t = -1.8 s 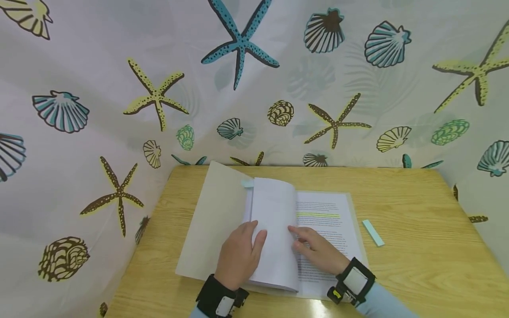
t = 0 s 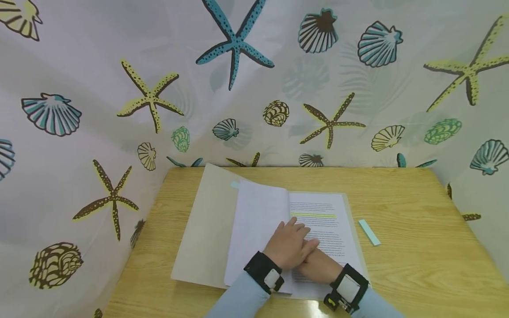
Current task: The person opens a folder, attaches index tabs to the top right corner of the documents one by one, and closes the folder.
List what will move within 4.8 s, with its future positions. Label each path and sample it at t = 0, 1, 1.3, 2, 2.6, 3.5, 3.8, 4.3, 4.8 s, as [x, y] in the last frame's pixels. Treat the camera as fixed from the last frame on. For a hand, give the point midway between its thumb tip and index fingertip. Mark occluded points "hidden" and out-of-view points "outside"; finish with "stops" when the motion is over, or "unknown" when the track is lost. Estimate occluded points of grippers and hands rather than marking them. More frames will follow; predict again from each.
light blue index tab pad: [369, 232] [367, 228] [367, 228] [341, 229] [315, 245] [308, 236] [310, 238] stops
right hand: [288, 244] [365, 226] [366, 229] [342, 231] [310, 240] [316, 231] [315, 232] [319, 229] [315, 232]

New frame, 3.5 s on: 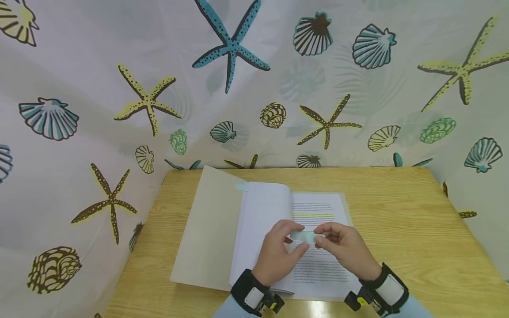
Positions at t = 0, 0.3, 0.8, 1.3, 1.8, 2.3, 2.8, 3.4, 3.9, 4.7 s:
light blue index tab pad: [305, 237] [307, 239] [307, 238] [305, 241] [306, 242] [309, 240] [320, 234] [311, 235] [314, 232] [326, 226]
right hand: [313, 231] [313, 232] [316, 229] [313, 232] [314, 239] [320, 231] [318, 230] [313, 237] [317, 232] [328, 227]

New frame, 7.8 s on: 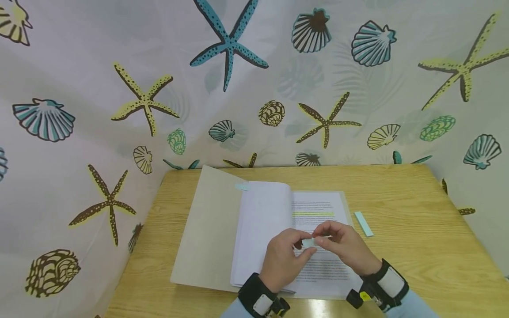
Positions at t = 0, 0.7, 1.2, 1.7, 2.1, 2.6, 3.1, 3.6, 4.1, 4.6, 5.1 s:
single light blue index tab: [309, 243] [337, 210] [334, 197] [328, 197] [327, 197] [328, 198] hidden hidden hidden hidden hidden
left hand: [313, 239] [330, 239] [326, 220] stops
right hand: [313, 233] [333, 204] [331, 192] [327, 193] stops

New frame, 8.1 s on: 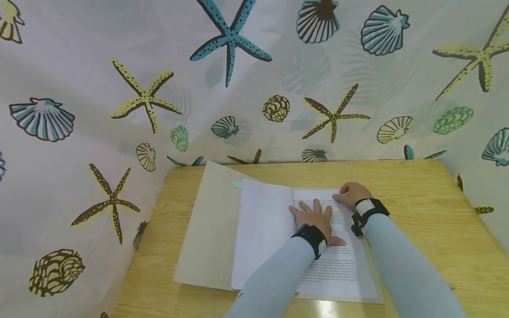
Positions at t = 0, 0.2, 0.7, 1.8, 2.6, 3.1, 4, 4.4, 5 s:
right hand: [336, 194] [337, 194] [337, 195] [337, 195] [339, 192] [339, 221] [339, 238] [342, 243] [352, 237]

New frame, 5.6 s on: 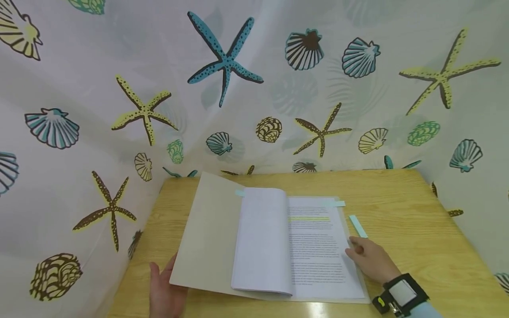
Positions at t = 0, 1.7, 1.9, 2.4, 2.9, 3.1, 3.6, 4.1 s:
beige folder with bound documents: [276, 243] [276, 242] [277, 242] [285, 244] [288, 242] [293, 240] [296, 244] [296, 245]
left hand: [174, 250] [202, 245] [208, 245] [220, 242] [250, 246] [267, 252] [281, 259] unknown
right hand: [345, 239] [331, 242] [328, 241] [323, 243] [328, 237] stops

